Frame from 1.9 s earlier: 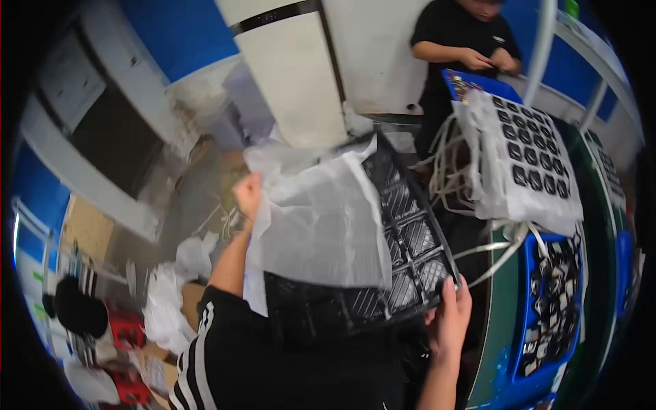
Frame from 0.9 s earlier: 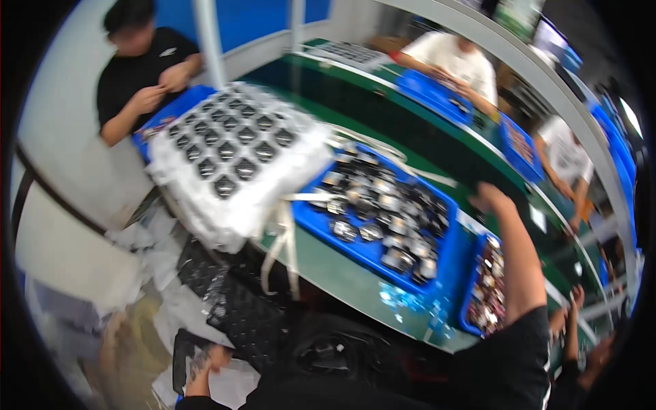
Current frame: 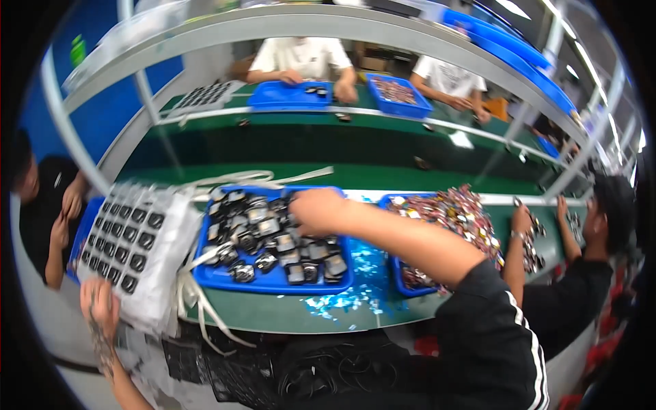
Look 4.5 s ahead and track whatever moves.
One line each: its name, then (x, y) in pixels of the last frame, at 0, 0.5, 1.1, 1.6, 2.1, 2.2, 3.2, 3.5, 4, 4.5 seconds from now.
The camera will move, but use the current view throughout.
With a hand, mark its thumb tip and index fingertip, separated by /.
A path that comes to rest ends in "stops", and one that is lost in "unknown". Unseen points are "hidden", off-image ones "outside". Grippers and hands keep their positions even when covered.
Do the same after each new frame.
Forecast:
white foam sheet on clear tray: (133, 246) (143, 241) (152, 229) (217, 264) (229, 260) (236, 247) (264, 185) (252, 198) (270, 184) (273, 201)
black watch case: hidden hidden hidden hidden hidden hidden (424, 203) (424, 203) (386, 214) (377, 198)
black watch case: hidden hidden hidden hidden hidden hidden (403, 182) (403, 182) (403, 182) (388, 187)
left hand: (113, 295)/(108, 279) (169, 283)/(169, 272) (105, 255)/(104, 269) (114, 235)/(107, 230) (112, 207)/(132, 199) (122, 181)/(137, 171) (175, 96)/(180, 112) (189, 96)/(191, 112) (212, 95)/(204, 115) (213, 104)/(202, 121)
right hand: (303, 230)/(310, 212) (202, 229)/(198, 250) (201, 230)/(202, 238) (313, 265)/(303, 271) (336, 260)/(303, 273) (338, 249)/(302, 254) (354, 213)/(319, 220) (432, 256)/(416, 250) (388, 220)/(390, 204) (374, 194)/(378, 189)

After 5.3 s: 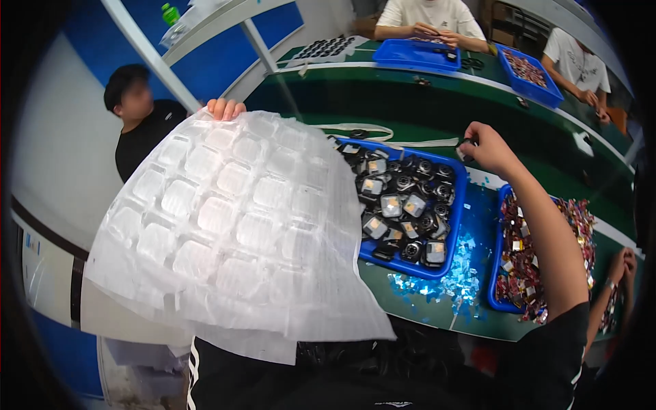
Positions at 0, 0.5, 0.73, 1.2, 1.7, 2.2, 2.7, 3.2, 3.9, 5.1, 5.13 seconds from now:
white foam sheet on clear tray: (236, 225) (210, 335) (221, 304) (225, 319) (289, 397) hidden hidden hidden hidden hidden hidden
white foam sheet on clear tray: (229, 182) (229, 182) (229, 182) (229, 182) (229, 182) (226, 183) (220, 209) (278, 231) (309, 196) (169, 283) (173, 292)
black watch case: (466, 152) (436, 155) hidden hidden hidden hidden hidden hidden hidden hidden hidden
black watch case: (469, 143) (403, 168) hidden hidden hidden hidden hidden hidden hidden hidden hidden
black watch cases: hidden hidden hidden hidden hidden hidden hidden hidden (401, 127) (384, 136) (386, 136)
left hand: (192, 110)/(203, 112) (141, 302)/(146, 300) (161, 327)/(165, 325) (171, 349)/(180, 356) (309, 397)/(304, 401) (189, 216)/(205, 231) (169, 228)/(168, 211) (199, 192)/(197, 166) (191, 115)/(231, 122) (122, 201)/(112, 196) (129, 221)/(118, 215)
right hand: (461, 154)/(468, 147) (435, 162)/(427, 147) (397, 165)/(391, 153) (338, 208)/(333, 198) (267, 196)/(274, 204) (258, 178)/(267, 186) (283, 213)/(282, 217) (397, 259)/(385, 266) (433, 250)/(383, 264) (378, 131)/(364, 122) (378, 133)/(365, 125)

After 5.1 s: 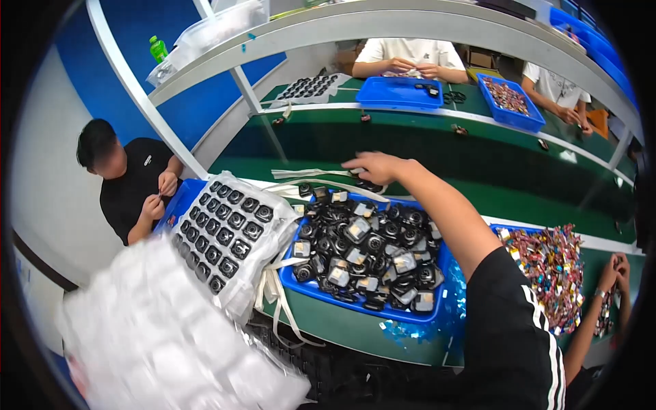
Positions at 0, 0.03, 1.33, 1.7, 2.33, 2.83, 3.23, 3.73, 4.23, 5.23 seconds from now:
white foam sheet on clear tray: (169, 338) (174, 346) (248, 391) (248, 391) (248, 391) (248, 391) (248, 391) hidden hidden hidden
black watch cases: (367, 181) (369, 182) (376, 177) (378, 180) (320, 194) hidden hidden hidden hidden hidden
black watch case: (304, 190) (304, 190) (304, 190) (304, 190) (304, 190) (308, 184) (337, 195) (396, 226) (461, 262) (437, 269)
left hand: (115, 255)/(105, 248) (123, 274)/(112, 268) (297, 370)/(292, 368) (326, 382)/(321, 380) (329, 387)/(324, 384) (327, 391)/(320, 387) (293, 360)/(288, 353) (427, 283)/(438, 259) (469, 256)/(469, 252) (447, 262)/(447, 269)
right hand: (361, 177)/(346, 168) (361, 178)/(348, 171) (388, 191)/(372, 182) (391, 195)/(379, 181) (317, 185)/(314, 179) (314, 194)/(310, 180) (341, 213)/(334, 191) (419, 280)/(415, 278) (546, 277)/(548, 271) (532, 269)/(534, 263)

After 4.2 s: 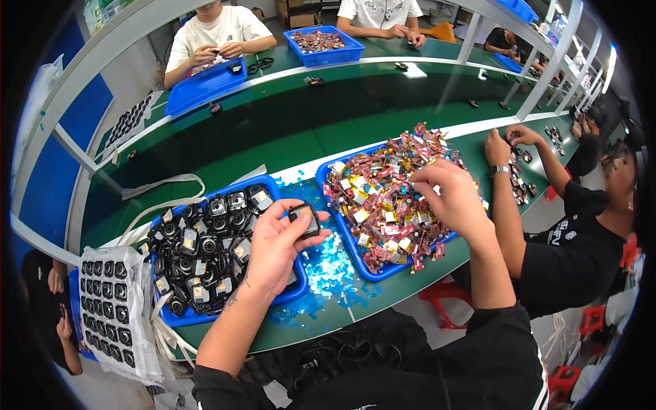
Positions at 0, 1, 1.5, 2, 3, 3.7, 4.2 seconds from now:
black watch case: (303, 220) (285, 239) (292, 227) (299, 239) (299, 227) (315, 225) (322, 226)
red circuit board with battery: hidden (389, 183) (386, 206) (327, 243) (334, 247) (324, 243) (329, 242)
left hand: (306, 211)/(308, 206) (290, 227)/(296, 234) (292, 222)/(295, 208) (321, 247)/(322, 241) (300, 232)/(297, 202) (320, 246)/(315, 209) (311, 239)/(312, 215)
right hand: (418, 187)/(418, 179) (396, 187)/(395, 180) (385, 198)/(389, 192) (331, 238)/(333, 230) (346, 242)/(338, 230) (326, 231)/(325, 223) (340, 236)/(339, 229)

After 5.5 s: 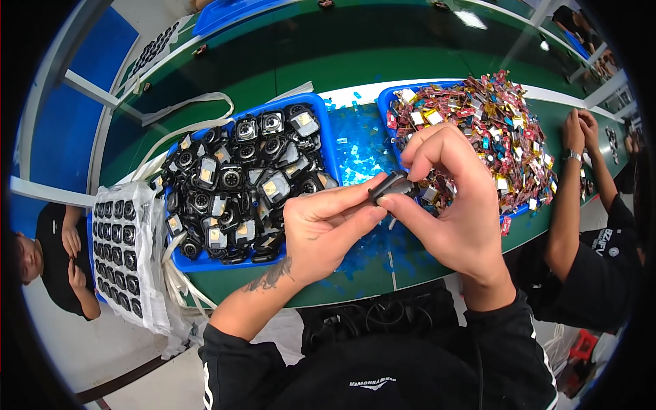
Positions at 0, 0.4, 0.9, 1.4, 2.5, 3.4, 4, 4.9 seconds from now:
black watch case: (391, 187) (360, 158) (380, 173) (380, 188) (363, 90) (380, 39) stops
red circuit board with battery: (394, 208) (380, 183) (393, 201) (385, 204) (355, 90) (376, 36) stops
black watch case: hidden hidden hidden hidden hidden (296, 148) (353, 165) (359, 166)
left hand: (376, 214)/(380, 182) (353, 177)/(352, 155) (373, 205)/(387, 180) (379, 208)/(384, 187) (384, 207)/(353, 161) (393, 271)/(397, 282) (354, 173)/(368, 159) (367, 187)/(383, 178)
right hand: (396, 199)/(425, 182) (404, 202)/(415, 159) (414, 184)/(406, 173) (415, 202)/(416, 192) (374, 85)/(363, 59) (299, 158)/(310, 151) (450, 135)/(456, 125) (492, 98)/(492, 89)

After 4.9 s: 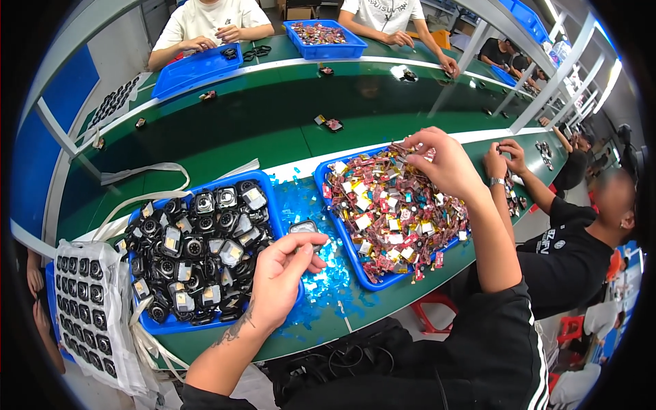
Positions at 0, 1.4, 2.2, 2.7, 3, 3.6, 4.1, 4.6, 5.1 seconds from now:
black watch case: (303, 232) (314, 248) (312, 248) (312, 253) (298, 268) (301, 237) (299, 240) (311, 235) (291, 234)
red circuit board with battery: (412, 150) (339, 267) (343, 265) (344, 269) (338, 263) (322, 255) (358, 264) (324, 252) (312, 257)
left hand: (312, 248)/(324, 240) (337, 276)/(336, 266) (333, 272)/(332, 262) (332, 274)/(333, 261) (324, 267)/(321, 259) (326, 264)/(322, 254) (298, 252)/(300, 216) (313, 265)/(296, 216) (279, 236)/(288, 218)
right hand: (411, 158)/(411, 150) (351, 258)/(346, 250) (350, 256)/(351, 262) (349, 260)/(348, 272) (349, 241)/(349, 239) (331, 255)/(327, 243) (348, 266)/(345, 258) (328, 240)/(323, 238) (319, 254)/(316, 247)

